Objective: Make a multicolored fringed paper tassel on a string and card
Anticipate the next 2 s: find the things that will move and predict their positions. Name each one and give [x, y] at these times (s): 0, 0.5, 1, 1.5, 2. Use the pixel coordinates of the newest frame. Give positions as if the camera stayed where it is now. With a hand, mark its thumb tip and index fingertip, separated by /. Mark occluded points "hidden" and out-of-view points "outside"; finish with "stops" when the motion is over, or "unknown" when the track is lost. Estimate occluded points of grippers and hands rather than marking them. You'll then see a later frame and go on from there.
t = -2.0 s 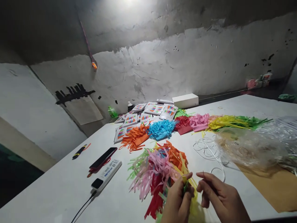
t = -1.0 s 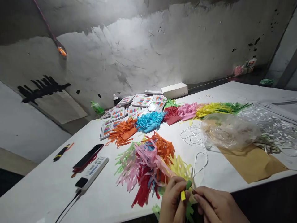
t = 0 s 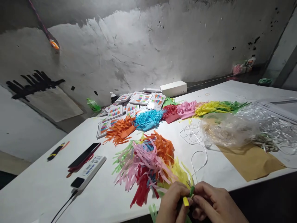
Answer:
green paper tassel: [189, 208] [187, 210] [179, 197] hidden hidden
yellow paper tassel: [178, 175] [179, 175] [172, 164] [185, 190] [185, 192]
thin metal needle: hidden hidden [196, 166] [187, 179] [188, 180]
left hand: [189, 201]/[191, 201] [190, 201]/[194, 200] [177, 179]/[181, 179] [180, 181]/[183, 180] [182, 182]/[185, 184]
right hand: [191, 197]/[190, 199] [195, 183]/[198, 183] [202, 178]/[196, 172] [191, 191]/[184, 190] [191, 189]/[188, 195]

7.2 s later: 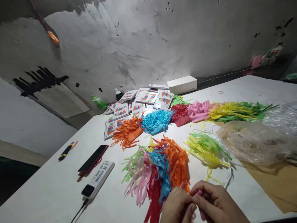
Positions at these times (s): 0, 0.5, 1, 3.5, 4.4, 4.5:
pink paper tassel: [195, 208] [204, 202] [187, 208] stops
red paper tassel: [153, 198] [153, 198] [153, 198] [141, 193] [142, 190] [143, 190]
blue paper tassel: [161, 170] [161, 170] [161, 170] [151, 172] [160, 175] [161, 175]
orange paper tassel: [179, 167] [179, 167] [179, 167] [124, 203] [125, 188] [126, 185]
white string: [226, 177] [220, 155] [216, 139] hidden [214, 143] [214, 143]
thin metal needle: hidden hidden [215, 155] hidden [189, 178] [188, 178]
left hand: [193, 207]/[195, 206] [205, 197]/[206, 182] [182, 150]/[184, 142] [139, 172]/[139, 176] [153, 169]/[155, 166] [155, 168]/[157, 167]

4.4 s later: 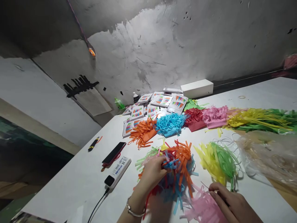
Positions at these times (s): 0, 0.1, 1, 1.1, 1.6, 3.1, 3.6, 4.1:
red paper tassel: [158, 188] [159, 188] [180, 197] [181, 199] [183, 199] [197, 207] [190, 206] [191, 216]
blue paper tassel: [174, 177] [175, 177] [192, 208] [193, 211] [195, 212] hidden [202, 215] [210, 215]
orange paper tassel: [143, 183] [144, 180] [177, 195] [178, 198] hidden hidden hidden hidden
white string: [234, 152] [234, 152] [233, 148] [233, 148] [232, 147] [232, 146] [233, 146] [235, 149]
thin metal needle: [205, 185] [204, 185] [192, 182] [191, 187] [193, 187] hidden [219, 186] [232, 186]
left hand: [168, 169]/[169, 167] [169, 169]/[171, 168] [192, 197]/[190, 198] [193, 199]/[193, 201] [195, 204]/[193, 204] unknown
right hand: [214, 192]/[212, 196] [211, 193]/[209, 196] [196, 191]/[193, 193] [196, 195]/[193, 198] [199, 198]/[195, 199] [202, 212]/[189, 195] [215, 195]/[214, 208] [233, 191]/[229, 204]

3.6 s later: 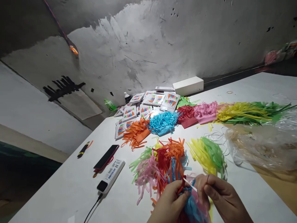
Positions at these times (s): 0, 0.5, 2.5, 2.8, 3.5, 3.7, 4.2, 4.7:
red paper tassel: [183, 201] [183, 212] [183, 212] hidden hidden hidden hidden hidden
blue paper tassel: [193, 209] [199, 208] [182, 206] [182, 203] [188, 207] [192, 207] [191, 218] [190, 217]
orange paper tassel: hidden hidden hidden hidden [180, 209] [179, 203] [178, 203] [176, 208]
thin metal needle: [207, 179] [219, 177] [179, 184] [180, 183] hidden hidden hidden hidden
left hand: [191, 191]/[190, 195] [190, 186]/[187, 192] [176, 186]/[171, 184] unknown
right hand: [204, 188]/[203, 200] [220, 182]/[217, 195] [187, 198]/[176, 189] [188, 196]/[180, 195] [183, 185]/[185, 193] [194, 176]/[192, 182] [184, 199]/[178, 205] [186, 190]/[184, 198]

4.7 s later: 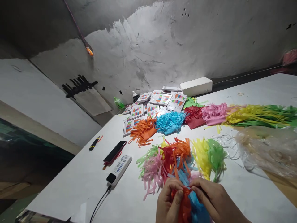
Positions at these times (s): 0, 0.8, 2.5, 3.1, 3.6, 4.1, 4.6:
orange paper tassel: [183, 204] [180, 204] [186, 201] [186, 210] [186, 208] [190, 207] [190, 208]
left hand: [181, 190]/[183, 193] [170, 176]/[167, 173] [191, 196]/[189, 194] [195, 204]/[196, 203] [194, 203]/[194, 202] [196, 202]/[197, 200] [195, 200]/[196, 204]
right hand: [194, 188]/[191, 196] [198, 200]/[194, 205] [199, 199]/[196, 200] [196, 201]/[190, 189] unknown

